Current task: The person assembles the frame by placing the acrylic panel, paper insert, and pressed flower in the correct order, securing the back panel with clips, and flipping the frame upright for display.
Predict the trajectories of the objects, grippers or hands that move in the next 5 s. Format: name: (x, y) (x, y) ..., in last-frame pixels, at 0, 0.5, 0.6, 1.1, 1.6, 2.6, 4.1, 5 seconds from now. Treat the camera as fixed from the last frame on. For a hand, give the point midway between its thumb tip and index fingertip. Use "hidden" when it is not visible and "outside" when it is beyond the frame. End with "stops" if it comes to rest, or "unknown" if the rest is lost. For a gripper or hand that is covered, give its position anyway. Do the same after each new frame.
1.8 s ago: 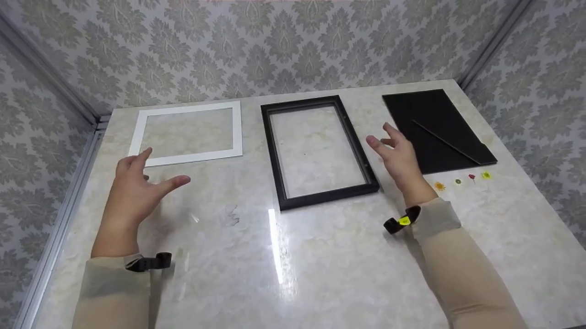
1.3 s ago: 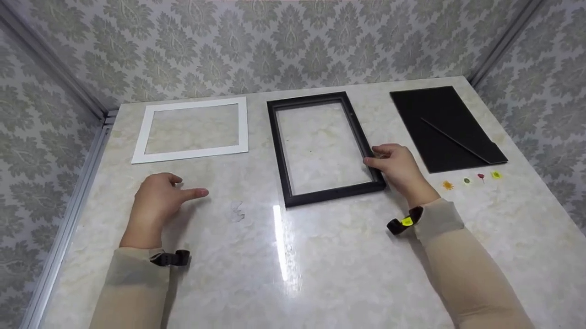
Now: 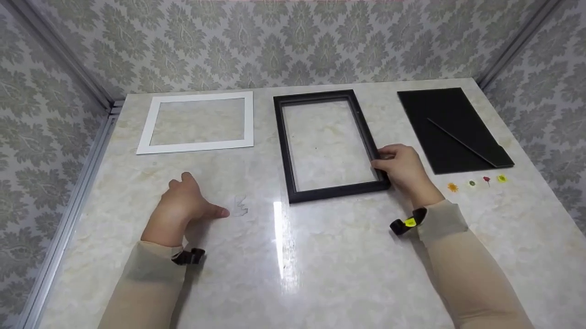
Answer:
clear acrylic panel: (239, 225) (238, 211) (235, 198) (220, 163) (223, 154) (309, 140) (327, 140) (327, 141)
left hand: (203, 194) (196, 191) (188, 186) (175, 161) (177, 140) (260, 107) (281, 123) (280, 124)

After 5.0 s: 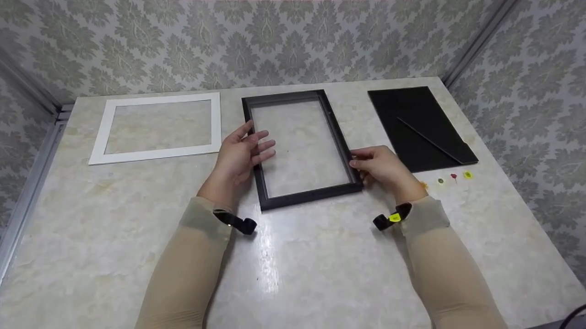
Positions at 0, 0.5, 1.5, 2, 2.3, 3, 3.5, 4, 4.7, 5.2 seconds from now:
left hand: (249, 128) (248, 126) (243, 122) (248, 127) (248, 128) (256, 139) (254, 141) (254, 140) (131, 130) (106, 152)

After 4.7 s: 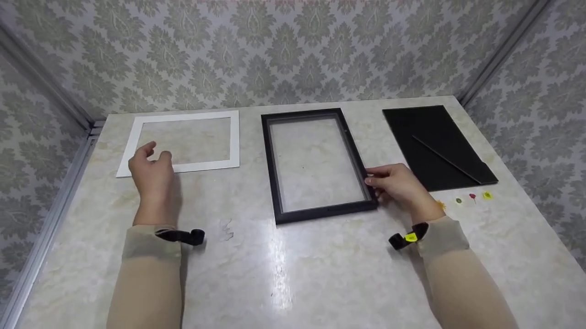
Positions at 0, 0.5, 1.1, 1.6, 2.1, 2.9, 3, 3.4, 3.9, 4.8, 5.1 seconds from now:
white paper mat insert: (182, 142) (182, 142) (183, 142) (181, 136) (176, 133) (221, 135) (235, 136) (283, 144) (301, 158) (313, 161) (314, 163)
left hand: (157, 146) (132, 166) (133, 162) (132, 154) (115, 153) (154, 139) (167, 137) (219, 123) (246, 128) (263, 138) (265, 142)

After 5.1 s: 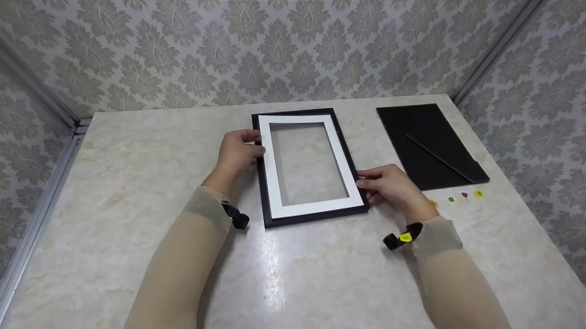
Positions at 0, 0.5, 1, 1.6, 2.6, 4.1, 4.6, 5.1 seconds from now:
left hand: (258, 141) (261, 146) (256, 145) (258, 152) (257, 153) (250, 156) stops
right hand: (351, 177) (351, 177) (351, 177) (350, 176) (345, 187) (364, 173) (451, 166) (485, 182)

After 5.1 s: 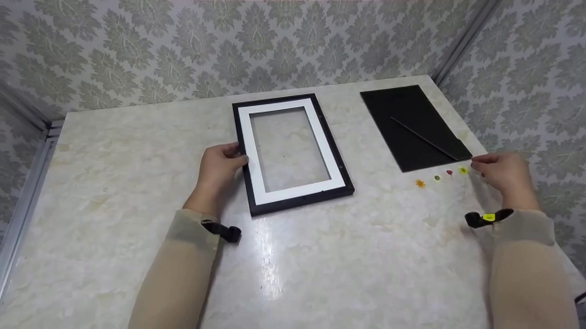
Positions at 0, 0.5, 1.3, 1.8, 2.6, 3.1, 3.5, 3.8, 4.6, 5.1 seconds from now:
yellow pressed flower: (463, 170) (463, 170) (462, 169) (439, 148) (345, 121) (310, 124) (302, 132) stops
right hand: (468, 159) (460, 166) (461, 163) (435, 143) (340, 117) (306, 118) (297, 127) (296, 129) (319, 119) (383, 115)

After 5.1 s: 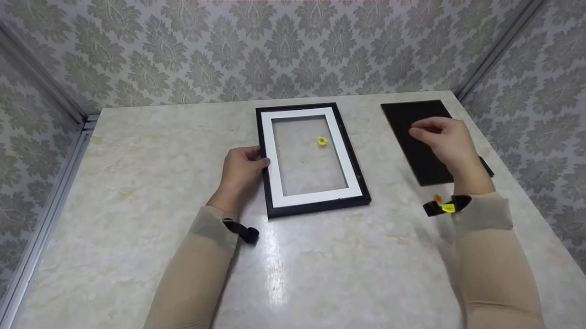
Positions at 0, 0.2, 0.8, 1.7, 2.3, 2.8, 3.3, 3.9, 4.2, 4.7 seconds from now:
red pressed flower: (469, 189) (469, 189) (469, 189) (469, 189) (470, 189) (471, 188) (471, 188) (473, 184) (461, 171) (402, 139)
right hand: (404, 127) (439, 131) (476, 173) (477, 196) (471, 195) (474, 192) (477, 196) (473, 190) (454, 177) (398, 145)

